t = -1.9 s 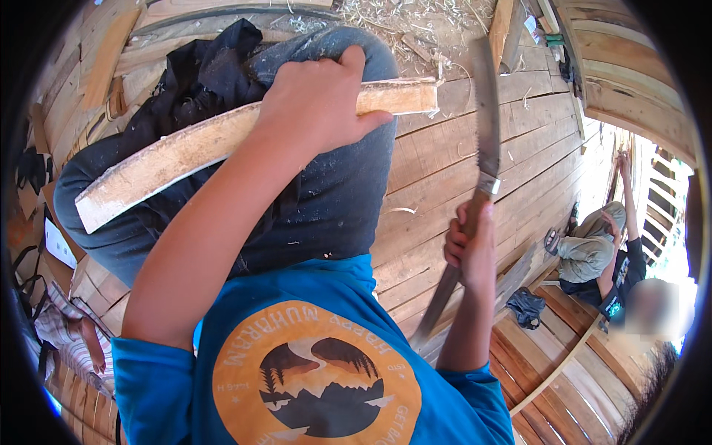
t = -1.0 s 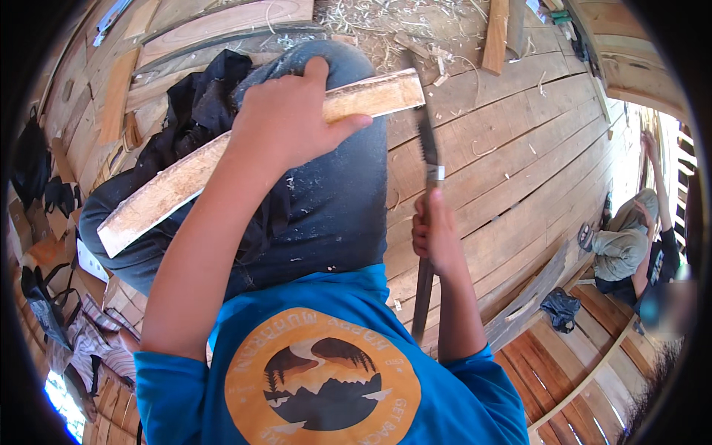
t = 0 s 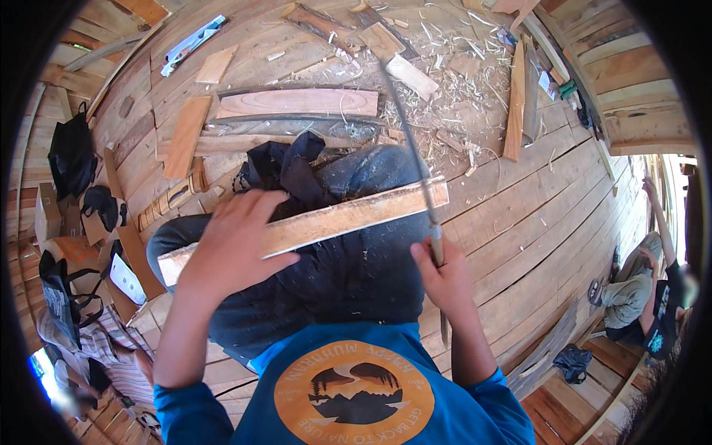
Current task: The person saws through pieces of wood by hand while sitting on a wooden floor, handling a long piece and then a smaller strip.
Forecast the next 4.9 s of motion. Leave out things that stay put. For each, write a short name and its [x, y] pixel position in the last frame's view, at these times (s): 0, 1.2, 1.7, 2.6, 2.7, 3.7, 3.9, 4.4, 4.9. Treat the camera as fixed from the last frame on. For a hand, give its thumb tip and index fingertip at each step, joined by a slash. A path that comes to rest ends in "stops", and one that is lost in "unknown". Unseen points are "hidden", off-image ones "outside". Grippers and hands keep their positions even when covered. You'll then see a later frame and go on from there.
pale wooden strip: [306, 228] [272, 235] [270, 99] [302, 103] [301, 103] [277, 99] [288, 90] [290, 93] [266, 67]
hand saw with long wooden handle: [434, 226] [424, 201] [406, 201] [379, 158] [361, 147] [354, 69] [406, 45] [385, 38] [297, 117]
left hand: [284, 258]/[278, 199] [253, 251]/[258, 235] [250, 174]/[243, 149] [286, 197]/[303, 168] [285, 199]/[301, 169] [275, 209]/[283, 175] [281, 208]/[289, 170] [279, 199]/[282, 167] [264, 162]/[247, 138]
right hand: [414, 246]/[424, 255] [433, 222]/[418, 240] [402, 215]/[405, 223] [378, 182]/[382, 183] [360, 174]/[364, 169] [362, 75]/[404, 80] [399, 62]/[441, 79] [384, 47]/[419, 67] [294, 134]/[327, 140]

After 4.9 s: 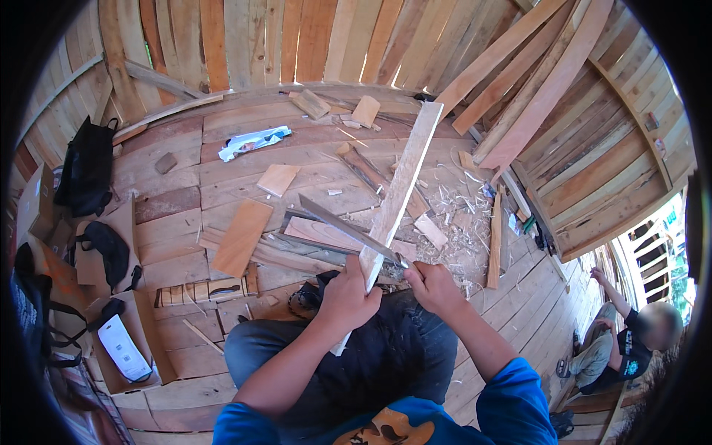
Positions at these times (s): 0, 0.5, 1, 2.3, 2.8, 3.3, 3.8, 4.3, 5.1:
pale wooden strip: [388, 220] [421, 235] [418, 240] [288, 237] [369, 293] [407, 315] [383, 309] [417, 321] [415, 321]
hand saw with long wooden handle: [400, 261] [487, 209] [419, 254] [437, 274] [487, 268] [492, 265] [465, 293] [435, 329] [436, 319]
left hand: [375, 289]/[356, 267] [384, 303]/[370, 279] [397, 307]/[378, 276] [403, 296]/[401, 277] [402, 360]/[409, 333] [288, 341]/[292, 311] [350, 374]/[342, 359] [393, 379]/[382, 370] [385, 382]/[375, 366]
right hand: [403, 274]/[416, 280] [480, 222]/[483, 240] [410, 259]/[409, 255] [421, 290]/[423, 288] [465, 292]/[468, 290] [478, 278]/[474, 282] [472, 298]/[463, 313] [440, 337]/[452, 339] [446, 318]/[457, 324]

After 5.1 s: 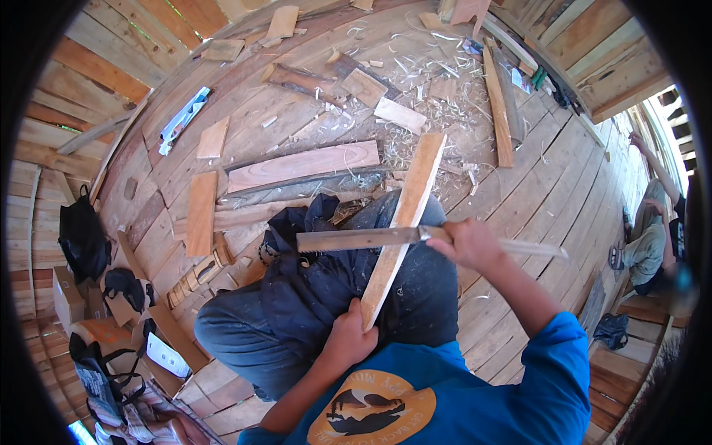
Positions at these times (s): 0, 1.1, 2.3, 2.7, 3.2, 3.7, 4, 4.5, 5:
pale wooden strip: [398, 240] [406, 241] [413, 248] [413, 247] [415, 249] [412, 249] [415, 246] [414, 246] [420, 244]
hand saw with long wooden handle: [423, 234] [515, 160] [421, 253] [427, 243] [417, 264] [433, 242] [414, 274] [453, 221] [489, 180]
left hand: [372, 326]/[359, 307] [379, 323]/[364, 309] [380, 331]/[370, 321] stops
right hand: [433, 232]/[457, 234] [512, 168]/[523, 186] [428, 264]/[460, 260] [429, 261]/[462, 255] [422, 278]/[457, 267] [435, 260]/[466, 249] [423, 283]/[453, 270] [446, 247]/[472, 236] [481, 201]/[503, 206]

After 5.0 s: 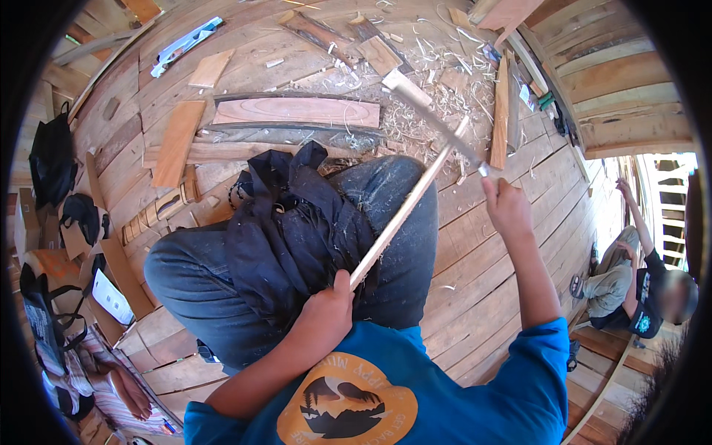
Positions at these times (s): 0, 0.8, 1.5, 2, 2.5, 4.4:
pale wooden strip: [405, 212] [400, 219] [398, 219] [401, 212] [397, 207] [392, 205]
hand saw with long wooden handle: [483, 169] [509, 176] [493, 190] [431, 219] [427, 215] [431, 199]
right hand: [471, 186]/[489, 198] [508, 183]/[507, 205] [482, 199]/[494, 215] [430, 232]/[455, 229] [425, 232]/[453, 234] [431, 213]/[462, 214]

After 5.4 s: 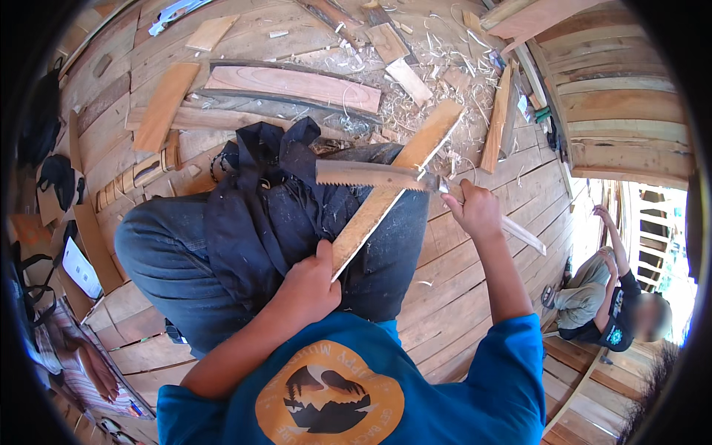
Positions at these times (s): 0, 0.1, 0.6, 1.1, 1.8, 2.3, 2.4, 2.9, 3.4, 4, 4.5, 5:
pale wooden strip: [387, 194] [383, 188] [381, 189] [380, 193] [380, 191] [380, 190] [380, 187] [380, 188] [376, 188] [377, 188] [364, 181] outside
hand saw with long wooden handle: [442, 185] [432, 184] [414, 205] [411, 200] [407, 198] [451, 153] [464, 144] [459, 149] [425, 176] [501, 124] [449, 173] [430, 171]
left hand: [329, 279]/[325, 263] [327, 276]/[323, 260] [326, 276]/[322, 260] [325, 278]/[319, 260] [323, 277]/[320, 259] [323, 280]/[319, 262] [322, 276]/[317, 259] [319, 277]/[316, 257] [316, 276]/[312, 254] [314, 279]/[312, 257] [319, 275]/[318, 260] [328, 64]/[322, 75]
right hand: [437, 197]/[461, 199] [428, 198]/[454, 201] [416, 214]/[441, 216] [417, 199]/[440, 199] [415, 202]/[438, 196] [443, 170]/[465, 172] [462, 152]/[481, 160] [457, 160]/[476, 173] [430, 183]/[450, 177] [495, 133]/[506, 149] [441, 175]/[437, 198] [421, 177]/[414, 194]

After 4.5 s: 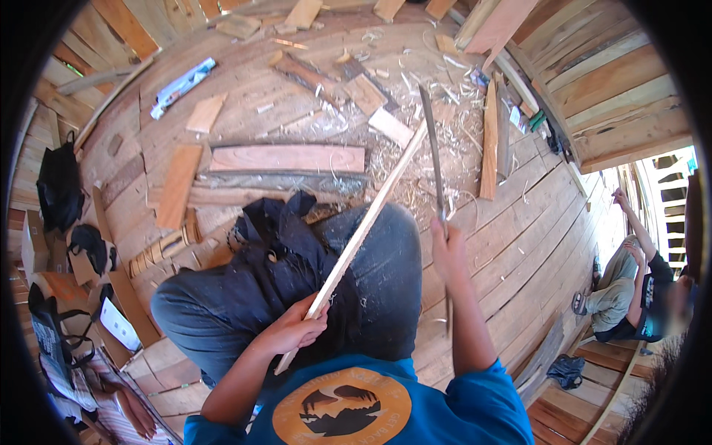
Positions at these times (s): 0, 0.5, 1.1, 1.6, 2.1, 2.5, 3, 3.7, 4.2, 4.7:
pale wooden strip: [356, 241] [265, 40] [267, 61] [253, 86] [324, 68] [344, 93] [314, 100] [380, 237] [383, 242] [386, 243]
hand saw with long wooden handle: [442, 216] [423, 217] [422, 226] [425, 231] [422, 229] [422, 227] [420, 227] [424, 230] [425, 231] [407, 248]
left hand: [326, 328]/[324, 316] [271, 177]/[275, 181] [237, 153]/[263, 180] [227, 149]/[249, 194] [281, 178]/[266, 160] [282, 185]/[262, 161] [288, 198]/[291, 185] [339, 290]/[336, 283] [345, 300]/[344, 293] [348, 297]/[345, 292]
right hand: [432, 220]/[435, 242] [413, 225]/[413, 241] [409, 229]/[417, 239] [412, 230]/[420, 238] [411, 229]/[419, 238] [411, 229]/[419, 238] [409, 227]/[418, 238] [422, 242]/[423, 258] [428, 244]/[446, 258] [412, 251]/[440, 257]

